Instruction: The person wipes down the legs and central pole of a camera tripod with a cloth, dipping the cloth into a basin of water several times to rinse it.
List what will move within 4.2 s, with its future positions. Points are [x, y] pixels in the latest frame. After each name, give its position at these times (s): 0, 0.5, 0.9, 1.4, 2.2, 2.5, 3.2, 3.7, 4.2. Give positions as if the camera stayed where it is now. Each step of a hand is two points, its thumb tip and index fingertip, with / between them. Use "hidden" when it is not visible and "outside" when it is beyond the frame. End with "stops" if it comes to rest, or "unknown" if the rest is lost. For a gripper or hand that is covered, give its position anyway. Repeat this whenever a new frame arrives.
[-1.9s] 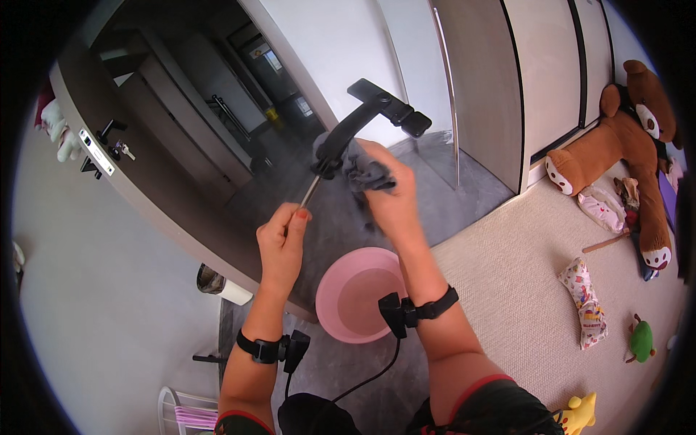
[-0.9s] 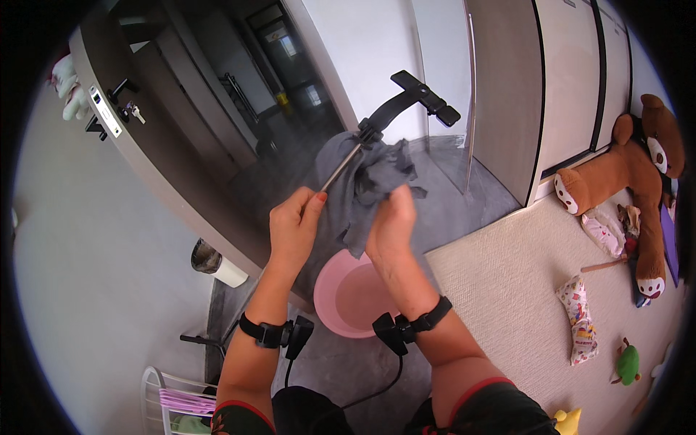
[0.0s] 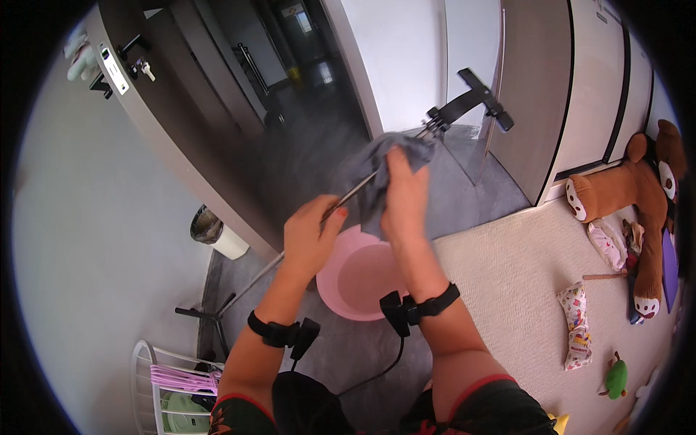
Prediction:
metal tripod stand with phone clamp: [346, 198] [327, 222] [337, 202] [325, 233] [337, 216] [340, 147] [330, 201] [318, 167] [333, 220]
gray cloth: [381, 165] [385, 163] [293, 246] [375, 179] [350, 174] [278, 218] [296, 198] [254, 249] [348, 180]
left hand: [342, 211]/[336, 209] [282, 260]/[278, 263] [278, 256]/[274, 263] [270, 271]/[267, 278] [280, 280]/[277, 284] [278, 272]/[268, 286] [271, 281]/[266, 288] [274, 266]/[274, 272] [269, 271]/[268, 279]
right hand: [392, 148]/[385, 147] [389, 148]/[384, 148] [299, 219]/[305, 217] [391, 155]/[373, 159] [367, 139]/[350, 147] [282, 190]/[274, 201] [305, 164]/[289, 176] [254, 224]/[252, 227] [371, 134]/[350, 143]

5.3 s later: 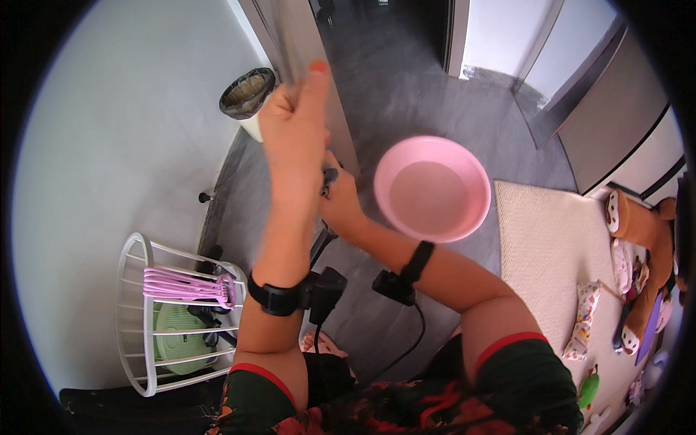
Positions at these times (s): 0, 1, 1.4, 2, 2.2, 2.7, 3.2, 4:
metal tripod stand with phone clamp: [289, 67] [202, 172] [211, 166] [209, 172] [207, 172] [168, 139] [120, 111] [121, 95]
gray cloth: [328, 179] [297, 243] stops
left hand: [313, 65]/[313, 104] [242, 165]/[237, 202] [240, 164]/[243, 192] [225, 159]/[232, 192] [228, 159]/[233, 193] [222, 144]/[224, 181] [278, 199]/[287, 213] unknown
right hand: [304, 183]/[315, 170] [296, 248]/[293, 239] [298, 243]/[295, 232] [298, 244]/[295, 232] [299, 246]/[296, 234] [303, 245]/[298, 232] [300, 241]/[299, 235] [298, 241]/[297, 234]

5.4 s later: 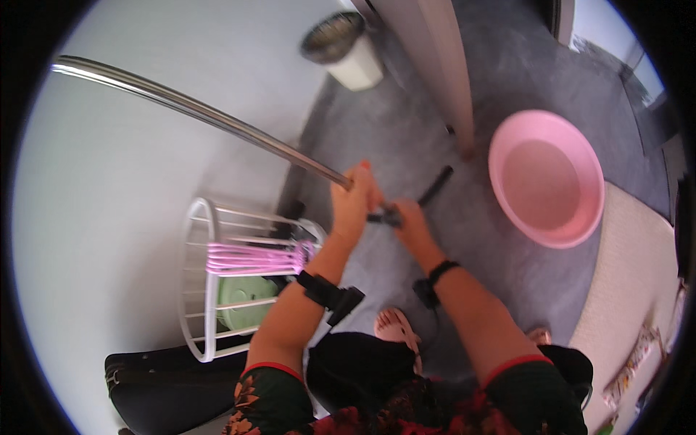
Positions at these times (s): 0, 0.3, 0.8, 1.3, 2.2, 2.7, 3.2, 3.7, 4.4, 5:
metal tripod stand with phone clamp: [261, 140] [288, 156] [293, 151] [285, 161] [292, 143] [299, 168] [293, 182] stops
gray cloth: [391, 216] [398, 225] [456, 219] [393, 214] [405, 222] [451, 222] stops
left hand: [362, 167]/[364, 196] [360, 167]/[361, 195] [358, 166]/[365, 185] [360, 167]/[367, 185] [359, 163]/[371, 176] [402, 218]/[391, 194] [405, 225]/[400, 210] stops
right hand: [392, 218]/[392, 208] [404, 228]/[401, 210] [457, 219]/[458, 205] [397, 230]/[392, 212] [412, 233]/[404, 221] [455, 222]/[457, 210] stops

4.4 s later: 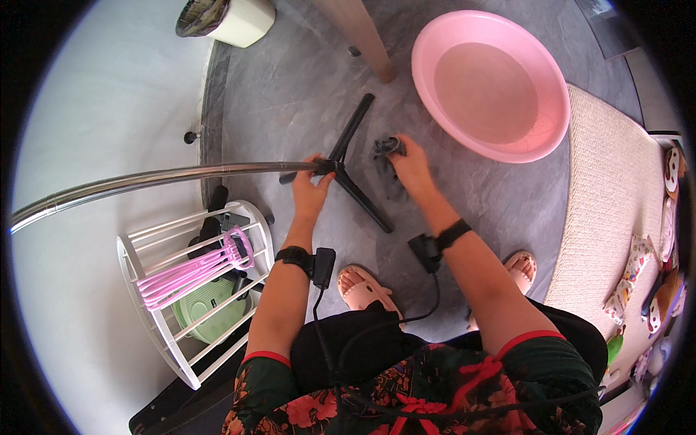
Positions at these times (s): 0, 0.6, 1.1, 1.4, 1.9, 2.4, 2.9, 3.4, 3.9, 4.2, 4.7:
metal tripod stand with phone clamp: [196, 172] [196, 172] [194, 171] [194, 173] [195, 174] [197, 172] [200, 170] [193, 163] [170, 164] [99, 90] [73, 94]
gray cloth: [386, 152] [387, 154] [385, 154] [385, 154] [383, 155] [384, 154] [382, 152] [378, 154] [378, 156] [392, 144] [375, 126]
left hand: [333, 174]/[322, 157] [330, 175]/[319, 156] [329, 174]/[322, 157] [330, 175]/[322, 157] [329, 174]/[323, 157] [329, 175]/[324, 158] [331, 174]/[322, 156] [329, 175]/[321, 157] [327, 177]/[321, 167] [348, 163]/[343, 155] [332, 164]/[330, 153]
right hand: [391, 154]/[392, 138] [390, 156]/[391, 142] [388, 156]/[390, 142] [390, 155]/[391, 143] [387, 156]/[389, 142] [387, 156]/[388, 144] [384, 154]/[384, 142] [381, 157]/[380, 146] [377, 165]/[377, 153] [388, 148]/[384, 138] [367, 135]/[365, 118]

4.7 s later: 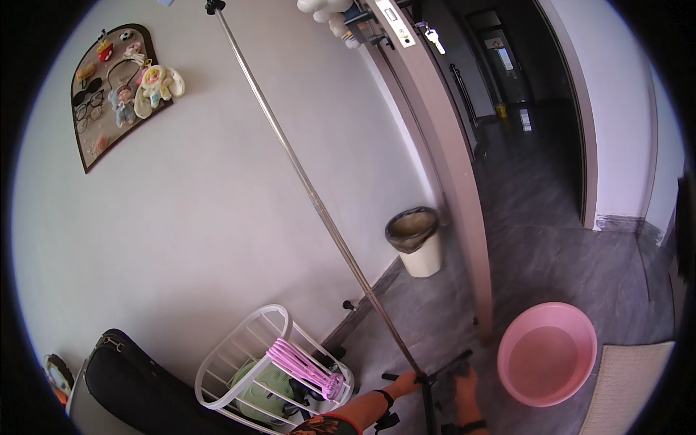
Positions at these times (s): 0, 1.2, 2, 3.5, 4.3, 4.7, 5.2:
metal tripod stand with phone clamp: [318, 202] [322, 318] [327, 321] [350, 318] [372, 315] [367, 319] [360, 339]
gray cloth: [461, 371] [456, 387] [462, 383] [454, 367] [430, 369] [454, 366] [449, 383]
left hand: [420, 384]/[423, 377] [416, 390]/[417, 378] [414, 389]/[415, 377] [392, 334]/[409, 342] [378, 320]/[389, 343] [397, 331]/[390, 350] [404, 348]/[395, 364]
right hand: [454, 375]/[458, 364] [454, 388]/[457, 383] [461, 384]/[465, 378] [455, 367]/[458, 361] [429, 371]/[435, 366] [450, 371]/[457, 365] [452, 387]/[448, 375]

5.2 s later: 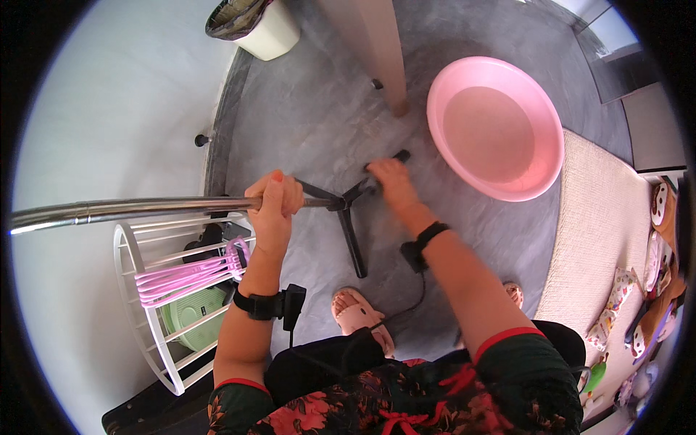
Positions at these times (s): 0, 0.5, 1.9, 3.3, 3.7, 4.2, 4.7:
metal tripod stand with phone clamp: [201, 204] [211, 214] [207, 233] [221, 265] [226, 276] [223, 281] [205, 261]
gray cloth: [373, 177] [338, 197] [334, 212] [333, 162] [374, 197] [357, 179] [385, 162]
left hand: [276, 173]/[279, 206] [293, 178]/[299, 205] [293, 210]/[295, 237] [319, 225]/[315, 243] [318, 228]/[315, 246] [320, 230]/[318, 246] [313, 223]/[309, 247]
right hand: [380, 181]/[368, 168] [353, 206]/[342, 190] [351, 218]/[333, 209] [347, 165]/[340, 151] [360, 222]/[343, 216] [366, 185]/[354, 178] [397, 157]/[389, 142]

